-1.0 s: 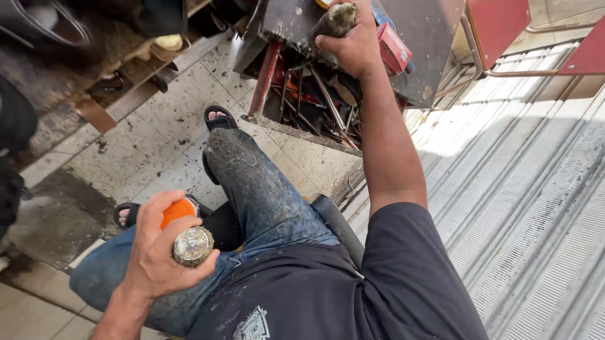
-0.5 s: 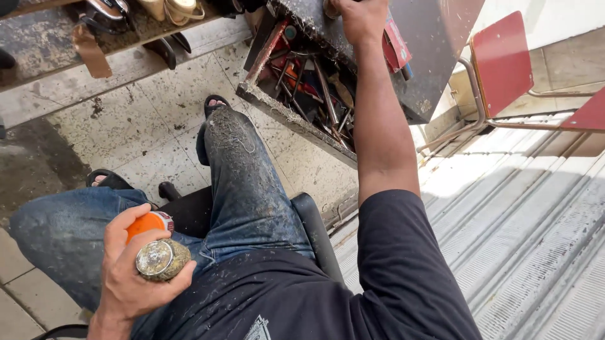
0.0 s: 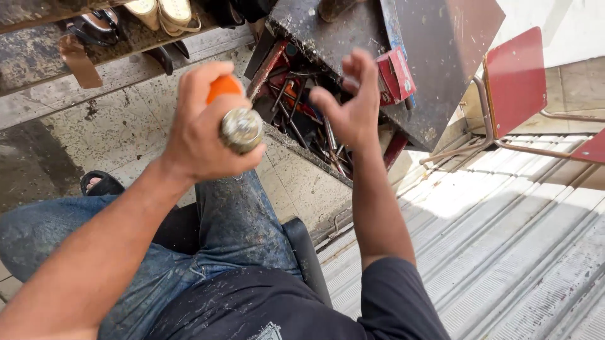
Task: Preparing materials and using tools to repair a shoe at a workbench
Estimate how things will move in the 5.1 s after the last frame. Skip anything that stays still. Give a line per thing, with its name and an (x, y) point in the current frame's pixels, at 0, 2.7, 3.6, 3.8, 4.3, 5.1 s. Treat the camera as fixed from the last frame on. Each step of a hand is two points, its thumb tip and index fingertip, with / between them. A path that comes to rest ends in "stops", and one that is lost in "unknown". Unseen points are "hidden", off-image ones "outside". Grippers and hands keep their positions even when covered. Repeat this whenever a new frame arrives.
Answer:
glue-crusted jar with metal lid: (241, 129) hidden hidden (289, 102) stops
thin wooden-handled brush: hidden hidden hidden hidden (334, 154) (196, 209)
red-lined tool drawer: (302, 109) (302, 109) (305, 147) (306, 146) (297, 136) (299, 147)
small dark wooden cabinet: (402, 57) (391, 123) (378, 127) stops
right hand: (316, 88)/(354, 51) (412, 156)/(418, 155) (325, 183)/(338, 171) (327, 170)/(345, 187) (341, 166)/(345, 161) (308, 173)/(314, 161)

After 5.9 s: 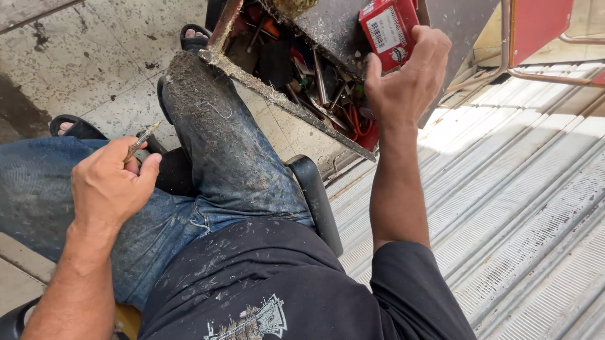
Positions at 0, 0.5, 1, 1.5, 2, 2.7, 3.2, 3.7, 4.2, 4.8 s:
red cardboard box: (390, 31) (371, 44) (222, 149) (165, 174) (148, 171) (159, 161) (167, 157) (247, 97) (275, 55) (249, 33)
thin wooden-handled brush: (140, 143) (144, 126) (185, 154) (127, 193) (104, 192) (116, 183) (126, 177) (223, 91) (165, 57) (113, 149)
left hand: (151, 158)/(136, 145) (170, 139)/(161, 131) (224, 168)/(210, 127) (178, 193)/(149, 157) (161, 190)/(126, 155) (173, 183)/(136, 144) (180, 177)/(145, 139) (242, 122)/(223, 76) (208, 91)/(164, 37) (150, 161)/(127, 141)
right hand: (375, 56)/(414, 35) (367, 58)/(389, 55) (271, 110)/(257, 86) (253, 66)/(229, 60) (275, 78)/(253, 75) (263, 71)/(265, 80) (272, 69)/(274, 79) (279, 125)/(277, 70) (288, 78)/(297, 70) (234, 53)/(263, 58)

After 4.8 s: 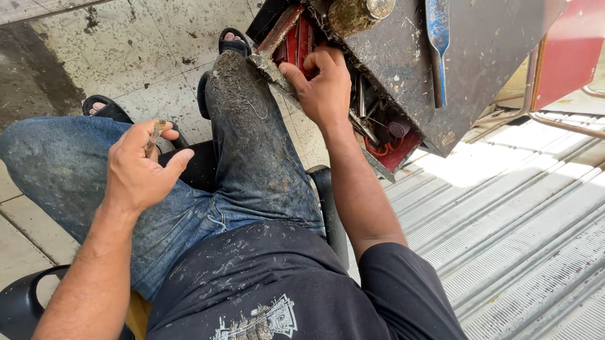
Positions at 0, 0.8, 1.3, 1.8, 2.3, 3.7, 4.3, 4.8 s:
thin wooden-handled brush: (154, 138) (180, 142) (175, 136) (168, 142) (178, 140) (313, 103) (161, 145) (152, 148)
left hand: (185, 154)/(169, 132) (210, 156)/(199, 139) (210, 149)/(203, 129) (199, 156)/(189, 137) (206, 154)/(193, 135) (320, 135)/(323, 119) (219, 162)/(211, 144) (204, 163)/(195, 148)
right hand: (282, 65)/(306, 73) (290, 71)/(290, 71) (354, 109)/(360, 102) (346, 97)/(351, 104) (347, 110)/(351, 97) (341, 108)/(343, 102) (320, 69)/(323, 45) (320, 149)/(365, 82)

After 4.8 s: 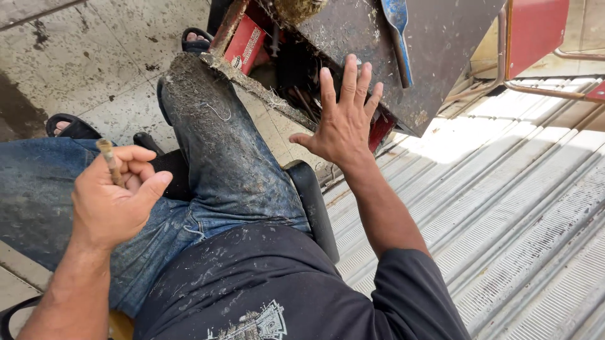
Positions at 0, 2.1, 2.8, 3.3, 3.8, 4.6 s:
thin wooden-handled brush: (112, 163) (379, 39) stops
left hand: (163, 173)/(151, 158) (25, 312)/outside (59, 308)/(37, 306) (71, 281)/(44, 285) (71, 221)/(70, 263) outside
right hand: (290, 143)/(323, 69) (296, 161)/(304, 154) (293, 152)/(300, 125) (239, 187)/(261, 184) outside outside

